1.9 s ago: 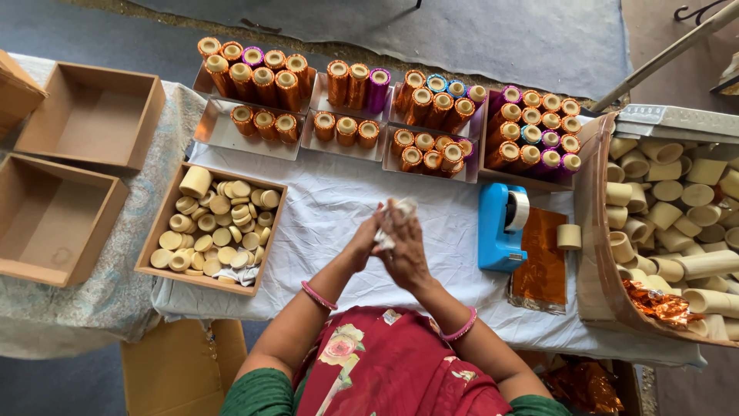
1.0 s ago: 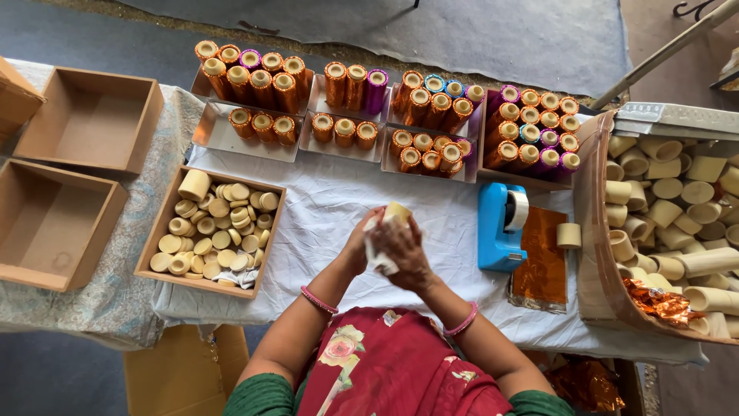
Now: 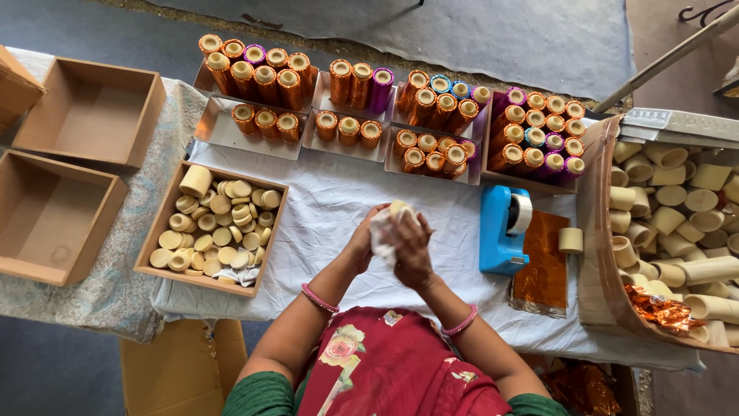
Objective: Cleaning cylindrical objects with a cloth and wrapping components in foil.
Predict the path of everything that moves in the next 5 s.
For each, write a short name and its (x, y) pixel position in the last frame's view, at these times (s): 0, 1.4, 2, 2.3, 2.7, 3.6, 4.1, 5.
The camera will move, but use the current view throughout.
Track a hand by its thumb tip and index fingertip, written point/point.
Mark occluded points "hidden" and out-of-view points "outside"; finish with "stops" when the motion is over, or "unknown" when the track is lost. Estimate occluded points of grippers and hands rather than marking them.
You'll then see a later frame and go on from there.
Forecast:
cream cylindrical tube: (395, 217) (388, 240) (386, 222) (393, 241) (388, 242) (381, 210) (380, 240) (381, 214)
small white cloth: (383, 235) (402, 211) (386, 233) (412, 209) (398, 216) (370, 232) (390, 208) (397, 244)
left hand: (382, 213)/(393, 207) (387, 216)/(397, 213) (375, 208)/(390, 203) (390, 222)/(398, 217) (385, 219)/(395, 220) (363, 198)/(379, 193) (375, 210)/(389, 203) (379, 204)/(359, 197)
right hand: (388, 245)/(383, 231) (400, 224)/(399, 210) (391, 241)/(386, 239) (414, 217)/(410, 208) (395, 231)/(390, 219) (360, 282)/(352, 242) (391, 222)/(391, 197) (405, 223)/(387, 220)

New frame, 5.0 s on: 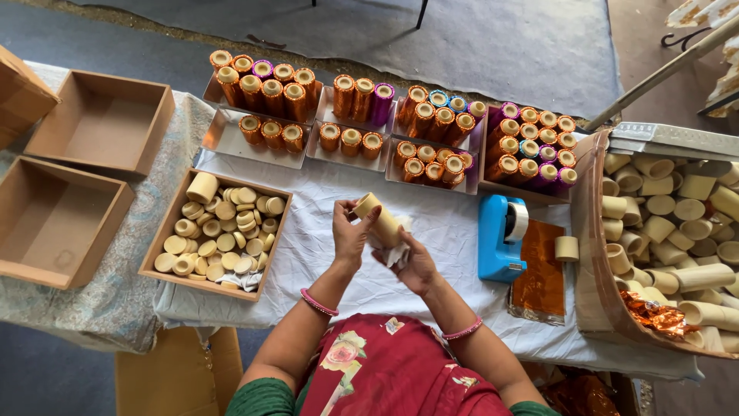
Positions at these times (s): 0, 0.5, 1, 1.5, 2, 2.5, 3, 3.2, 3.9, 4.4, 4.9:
cream cylindrical tube: (379, 220) (388, 237) (375, 230) (378, 228) (381, 226) (383, 229) (385, 232) (382, 226) (384, 224) (381, 229) (388, 232)
small white cloth: (395, 248) (400, 215) (389, 219) (381, 223) (400, 209) (382, 217) (395, 204) (394, 206) (398, 204) (396, 205) (394, 229)
left hand: (377, 209)/(357, 204) (396, 255)/(389, 228) (391, 240)/(378, 215) (389, 235)/(377, 207) (383, 242)/(381, 216) (386, 236)/(385, 230) (383, 238)/(383, 222) (389, 235)/(380, 214) (393, 232)/(383, 212) (390, 229)/(384, 210) (393, 243)/(387, 215)
right hand: (403, 228)/(384, 225) (390, 231)/(395, 221) (381, 245)/(387, 220) (378, 248)/(383, 212) (399, 225)/(399, 213) (388, 230)/(385, 204) (394, 225)/(385, 206) (388, 238)/(386, 210) (387, 230)/(389, 205) (377, 236)/(380, 200) (402, 214)/(382, 200)

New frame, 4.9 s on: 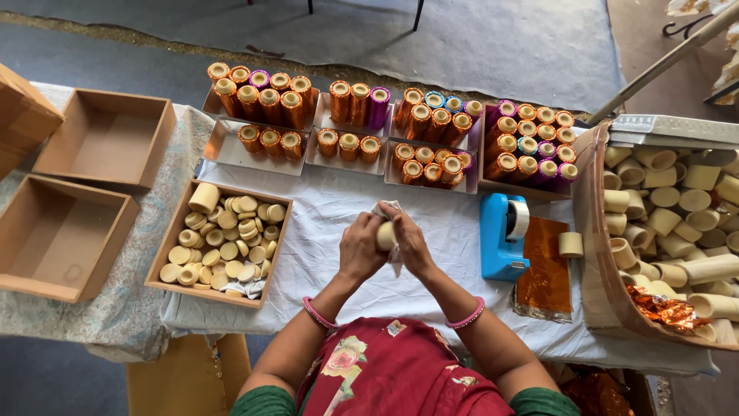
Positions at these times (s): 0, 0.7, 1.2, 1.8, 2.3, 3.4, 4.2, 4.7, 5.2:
cream cylindrical tube: (387, 236) (389, 230) (376, 237) hidden hidden (381, 242) (373, 248) (366, 251) (367, 253)
small white cloth: (393, 233) (400, 257) (398, 244) (393, 229) (394, 232) (412, 249) (378, 237) (370, 239) (371, 240)
left hand: (392, 247)/(385, 219) (400, 244)/(382, 218) (387, 249)/(378, 223) (391, 249)/(387, 227) (392, 254)/(390, 231) (384, 251)/(381, 235) (470, 397)/(483, 348) (453, 380)/(476, 343) outside/(498, 391)
right hand: (399, 218)/(380, 205) (412, 215)/(377, 216) (401, 219)/(404, 211) (392, 252)/(385, 233) (396, 247)/(387, 236) (386, 262)/(377, 253) (381, 251)/(378, 229) (376, 254)/(367, 236) (380, 255)/(368, 240)

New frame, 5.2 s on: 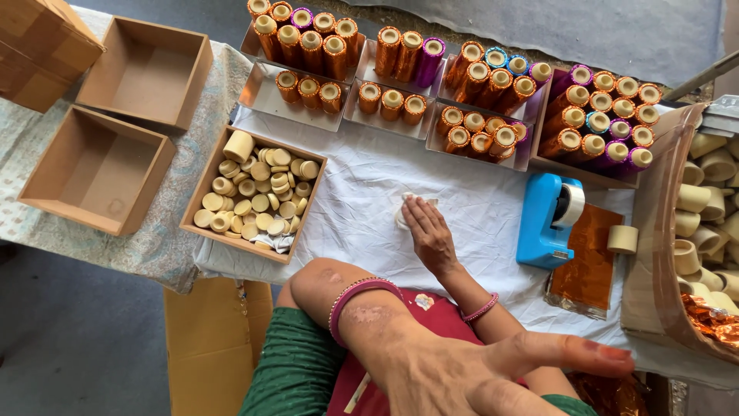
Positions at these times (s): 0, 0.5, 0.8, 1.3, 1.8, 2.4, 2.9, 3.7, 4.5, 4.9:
cream cylindrical tube: (402, 217) (402, 223) (401, 217) (403, 226) (397, 198) (414, 205) (402, 215) (400, 207) (394, 213) (400, 213)
small white cloth: (408, 205) (409, 208) (407, 205) (410, 216) (418, 225) (417, 207) (416, 193) (411, 201) (400, 198) (406, 194)
left hand: outside/(564, 413) outside outside (408, 196)/(422, 158) (405, 205)/(401, 187) (401, 193)/(414, 196) (402, 191)/(412, 200) (396, 186)/(409, 188) (393, 190)/(407, 195) (398, 191)/(411, 195)
right hand: (415, 221)/(404, 204) (415, 223)/(400, 209) (412, 222)/(406, 202) (414, 224)/(402, 213) (428, 222)/(418, 200) (384, 250)/(390, 208) (415, 208)/(412, 192) (423, 223)/(409, 198) (397, 216)/(398, 192) (418, 206)/(407, 187)

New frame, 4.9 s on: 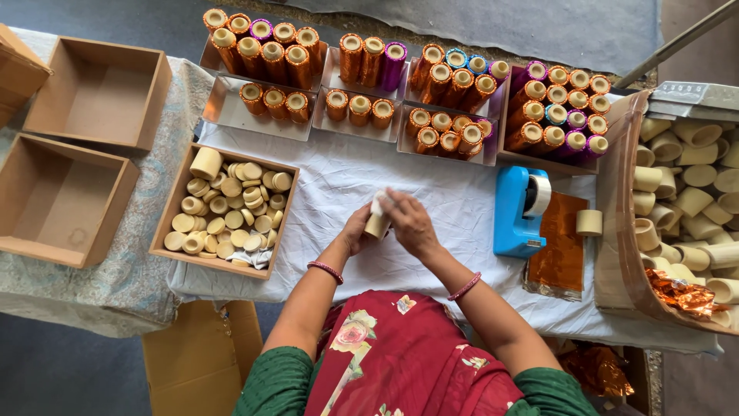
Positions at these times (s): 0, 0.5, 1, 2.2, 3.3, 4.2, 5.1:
cream cylindrical tube: (378, 221) (382, 208) (380, 216) (384, 216) (392, 211) (382, 216) (354, 212)
small white cloth: (381, 202) (367, 232) (387, 205) (398, 201) (373, 234) (388, 218) (361, 195)
left hand: (373, 199)/(387, 201) (368, 196)/(383, 193) (373, 196)/(386, 196) (377, 196)/(397, 208) (379, 201)/(395, 200) (378, 208)/(393, 207) (346, 190)/(356, 189)
right hand: (394, 213)/(382, 196) (379, 241)/(368, 230) (394, 219)/(388, 205) (401, 214)/(401, 198) (385, 243)/(373, 235) (439, 195)/(443, 188) (453, 202)/(459, 185)

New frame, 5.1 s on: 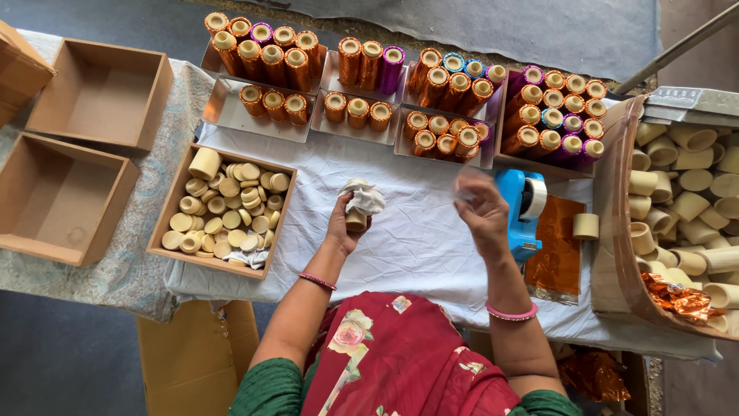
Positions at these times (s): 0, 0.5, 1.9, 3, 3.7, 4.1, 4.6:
cream cylindrical tube: (357, 214) (395, 206) (392, 210) (395, 219) (395, 217) (393, 212) (395, 219)
small white cloth: (364, 198) (381, 220) (377, 232) (412, 197) (394, 218) (378, 238) (398, 214)
left hand: (349, 192)/(359, 192) (367, 191)/(400, 200) (379, 196)/(396, 193) (390, 202)/(402, 204) (384, 199)/(397, 197) (382, 198)/(401, 202) (384, 198)/(403, 208)
right hand: (455, 205)/(462, 188) (395, 228)/(391, 213) (394, 234)/(384, 225) (411, 217)/(404, 204) (407, 221)/(403, 204) (391, 242)/(380, 238) (414, 216)/(413, 204)

